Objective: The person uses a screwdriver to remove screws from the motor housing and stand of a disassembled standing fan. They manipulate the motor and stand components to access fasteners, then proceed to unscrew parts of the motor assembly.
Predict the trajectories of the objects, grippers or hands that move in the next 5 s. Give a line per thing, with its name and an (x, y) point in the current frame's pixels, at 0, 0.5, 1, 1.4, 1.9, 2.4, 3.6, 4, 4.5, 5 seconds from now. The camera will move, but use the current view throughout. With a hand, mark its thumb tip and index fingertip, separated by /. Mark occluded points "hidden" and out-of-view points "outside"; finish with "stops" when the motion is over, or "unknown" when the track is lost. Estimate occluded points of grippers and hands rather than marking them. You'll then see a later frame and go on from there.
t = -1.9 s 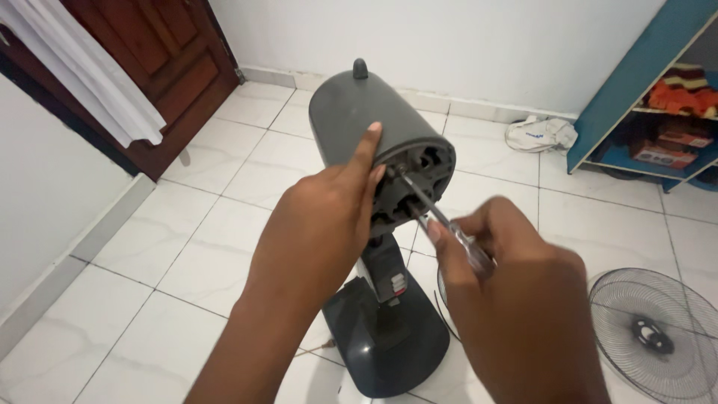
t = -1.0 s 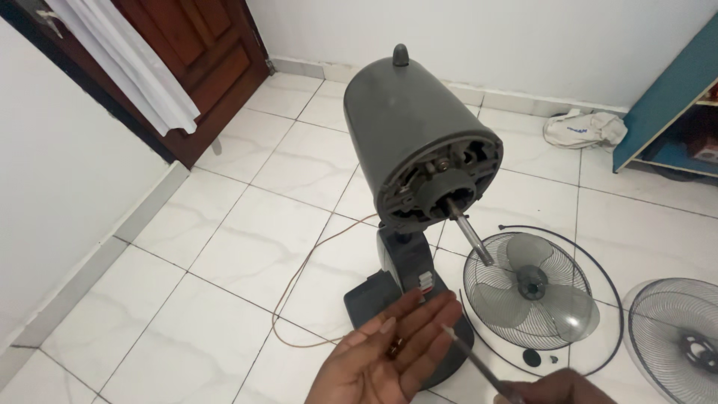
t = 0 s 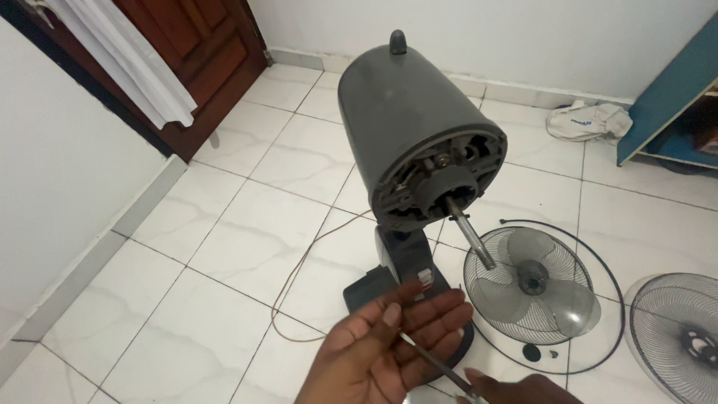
clear-handled screwdriver: (462, 385) (467, 378) (462, 343) (435, 346) (576, 193) (548, 191) (498, 159) (503, 177) (515, 135) (538, 182)
small metal screw: (399, 332) (401, 317) (439, 275) (472, 239) (517, 190) (506, 192) (473, 156) (468, 168) (459, 163) (461, 165)
left hand: (388, 305)/(424, 282) (383, 289)/(415, 261) (399, 301)/(427, 273) (397, 300)/(432, 280) (348, 225)/(374, 203) (396, 193)/(389, 183) (392, 123)/(383, 99) (410, 135)/(404, 104) (407, 130)/(403, 99) (400, 133)/(398, 106)
right hand: (484, 377)/(481, 385) (487, 394)/(475, 369) (448, 361)/(451, 326) (440, 363)/(430, 325) (520, 207)/(518, 202) (517, 199)/(507, 190) (458, 167)/(460, 155) (478, 180)/(479, 164) (472, 169)/(474, 166) (527, 211)/(526, 185)

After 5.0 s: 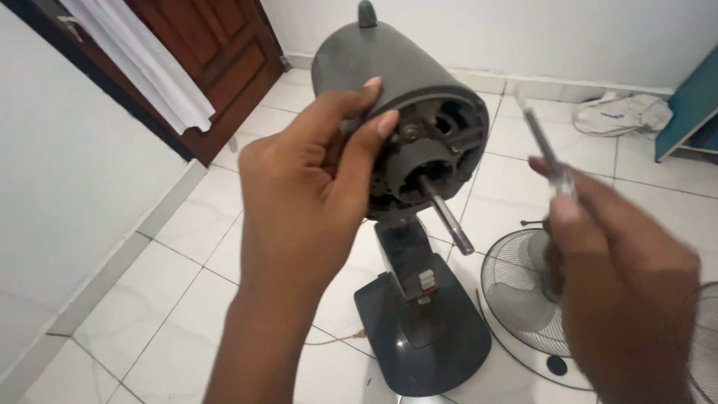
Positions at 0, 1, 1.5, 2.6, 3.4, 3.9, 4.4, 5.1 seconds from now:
clear-handled screwdriver: (555, 171) (531, 230) (529, 225) (521, 222) (532, 225) (531, 226) (538, 225) (529, 230)
small metal screw: (455, 150) (479, 150) (475, 149) (455, 155) (453, 154) (451, 154) (456, 158) (461, 155)
standing fan with gray motor housing: (399, 112) (424, 113) (418, 115) (396, 119) (386, 113) (387, 114) (389, 115) (401, 117)
left hand: (385, 118)/(382, 89) (414, 110)/(407, 84) (406, 114)/(401, 90) (393, 123)/(385, 93) (391, 117)/(384, 87) (391, 118)/(384, 88) (392, 116)/(386, 88) (395, 122)/(389, 93)
right hand: (544, 204)/(542, 175) (535, 256)/(543, 217) (535, 252)/(541, 212) (526, 240)/(548, 223) (537, 263)/(560, 237) (535, 242)/(565, 233) (539, 246)/(560, 227) (551, 256)/(580, 256)

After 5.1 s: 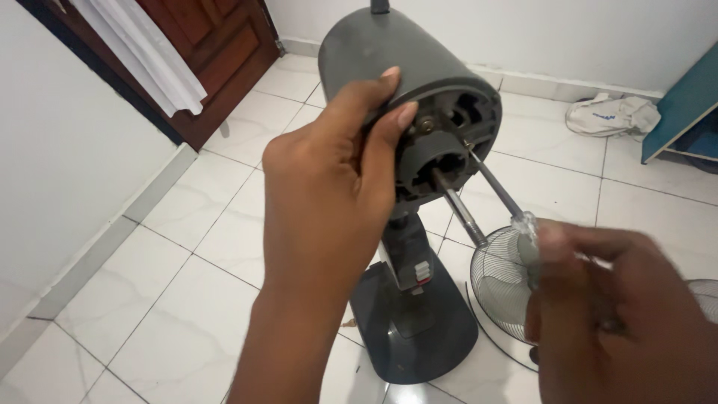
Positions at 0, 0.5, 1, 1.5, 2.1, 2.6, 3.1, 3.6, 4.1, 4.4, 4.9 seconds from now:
clear-handled screwdriver: (524, 222) (521, 224) (530, 221) (524, 226) (516, 227) (514, 222) (508, 205) (488, 197) (476, 195) (483, 204) (505, 198)
standing fan with gray motor housing: (411, 103) (411, 104) (416, 107) (417, 109) (414, 106) (410, 111) (414, 121) (419, 168) (406, 166) (415, 161) (423, 107)
left hand: (403, 108)/(397, 77) (398, 112)/(393, 83) (403, 118)/(398, 89) (408, 114)/(399, 84) (407, 113)/(399, 83) (400, 119)/(394, 88) (387, 112)/(388, 105) (375, 135)/(370, 144) (359, 134)/(349, 144) (370, 127)/(355, 153) (399, 102)/(391, 90)
right hand: (545, 249)/(571, 249) (539, 253)/(551, 243) (555, 248)/(560, 240) (542, 261)/(562, 249) (533, 255)/(545, 251) (517, 252)/(529, 237) (514, 219)/(528, 220) (489, 212)/(495, 218) (467, 196)/(478, 211) (475, 205)/(492, 219) (498, 214)/(523, 198)

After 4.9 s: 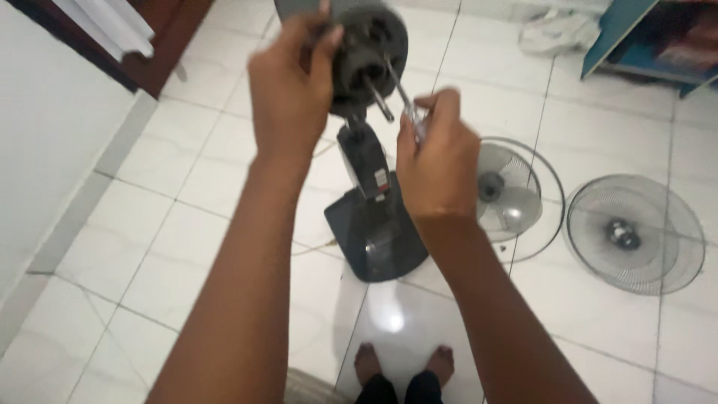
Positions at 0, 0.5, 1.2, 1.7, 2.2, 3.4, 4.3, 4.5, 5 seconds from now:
standing fan with gray motor housing: (350, 39) (340, 31) (340, 19) (338, 17) (342, 9) (339, 12) (336, 4) (333, 1) (331, 6)
left hand: (332, 36)/(326, 26) (336, 43)/(327, 29) (333, 46)/(326, 28) (334, 50)/(328, 33) (335, 42)/(329, 21) (333, 45)/(324, 24) (328, 42)/(320, 15) (323, 43)/(318, 9) (322, 42)/(316, 14)
right hand: (405, 119)/(421, 108) (400, 122)/(414, 120) (403, 128)/(412, 124) (410, 122)/(425, 114) (424, 108)/(424, 120) (415, 118)/(413, 132) (408, 115)/(408, 129) (411, 121)/(397, 141) (414, 105)/(392, 125)

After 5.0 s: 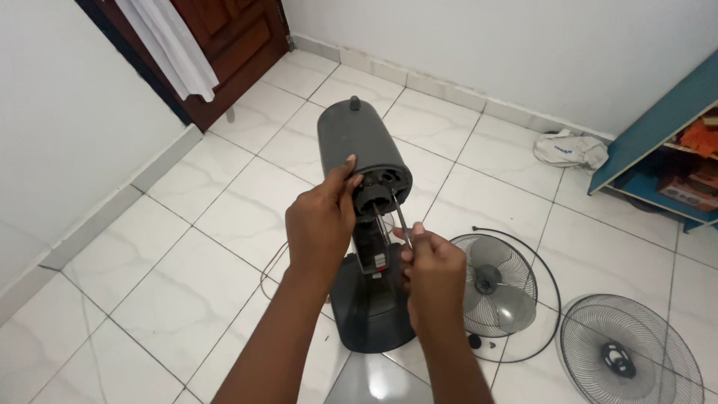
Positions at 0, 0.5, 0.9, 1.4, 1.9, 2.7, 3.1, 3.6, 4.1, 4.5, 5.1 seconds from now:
clear-handled screwdriver: (404, 227) (401, 222) (414, 228) (411, 224) (410, 220) (416, 225) (408, 217) (409, 212) (408, 210) (408, 213) (403, 204)
standing fan with gray motor housing: (363, 157) (368, 165) (377, 166) (375, 166) (375, 164) (374, 164) (375, 165) (375, 163) (373, 163) (370, 162) (368, 157)
left hand: (354, 178)/(353, 160) (402, 121)/(382, 125) (419, 144)/(397, 144) (416, 143)/(396, 144) (414, 139)/(397, 144) (414, 139)/(397, 143) (414, 137)/(398, 142) (414, 138)/(396, 143) (416, 137)/(397, 145) (413, 136)/(397, 140) (411, 126)/(393, 135)
right hand: (411, 227)/(395, 235) (396, 231)/(398, 232) (420, 216)/(401, 217) (408, 229)/(410, 228) (410, 227)/(411, 228) (407, 229)/(416, 228) (405, 223)/(408, 228) (415, 226)/(411, 224) (408, 223)/(401, 218) (407, 222)/(409, 212) (407, 216)/(404, 211)

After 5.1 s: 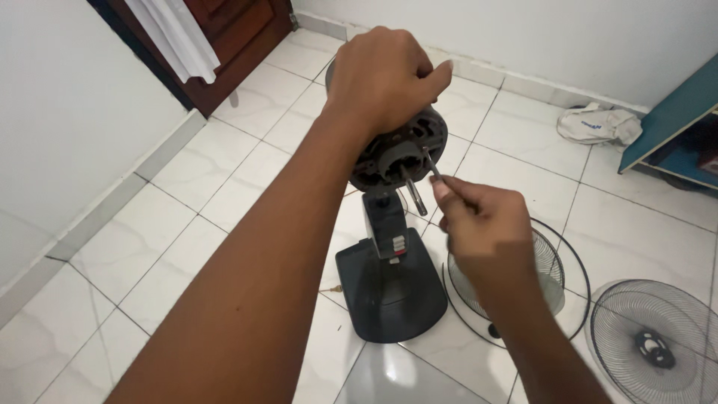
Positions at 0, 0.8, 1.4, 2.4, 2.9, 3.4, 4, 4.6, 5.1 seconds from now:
clear-handled screwdriver: (438, 176) (449, 191) (442, 188) (448, 187) (447, 184) (453, 195) (446, 193) (444, 179) (459, 211)
left hand: (447, 69)/(422, 86) (441, 72)/(416, 89) (438, 72)/(412, 97) (451, 71)/(430, 89) (451, 65)/(430, 85) (450, 70)/(423, 92) (445, 67)/(425, 88) (453, 70)/(429, 87) (469, 27)/(444, 63)
right hand: (445, 190)/(438, 185) (457, 179)/(425, 185) (446, 185)/(425, 190) (435, 192)/(442, 186) (451, 188)/(439, 195) (459, 189)/(432, 191) (449, 172)/(445, 183) (450, 189)/(447, 195) (465, 185)/(445, 205)

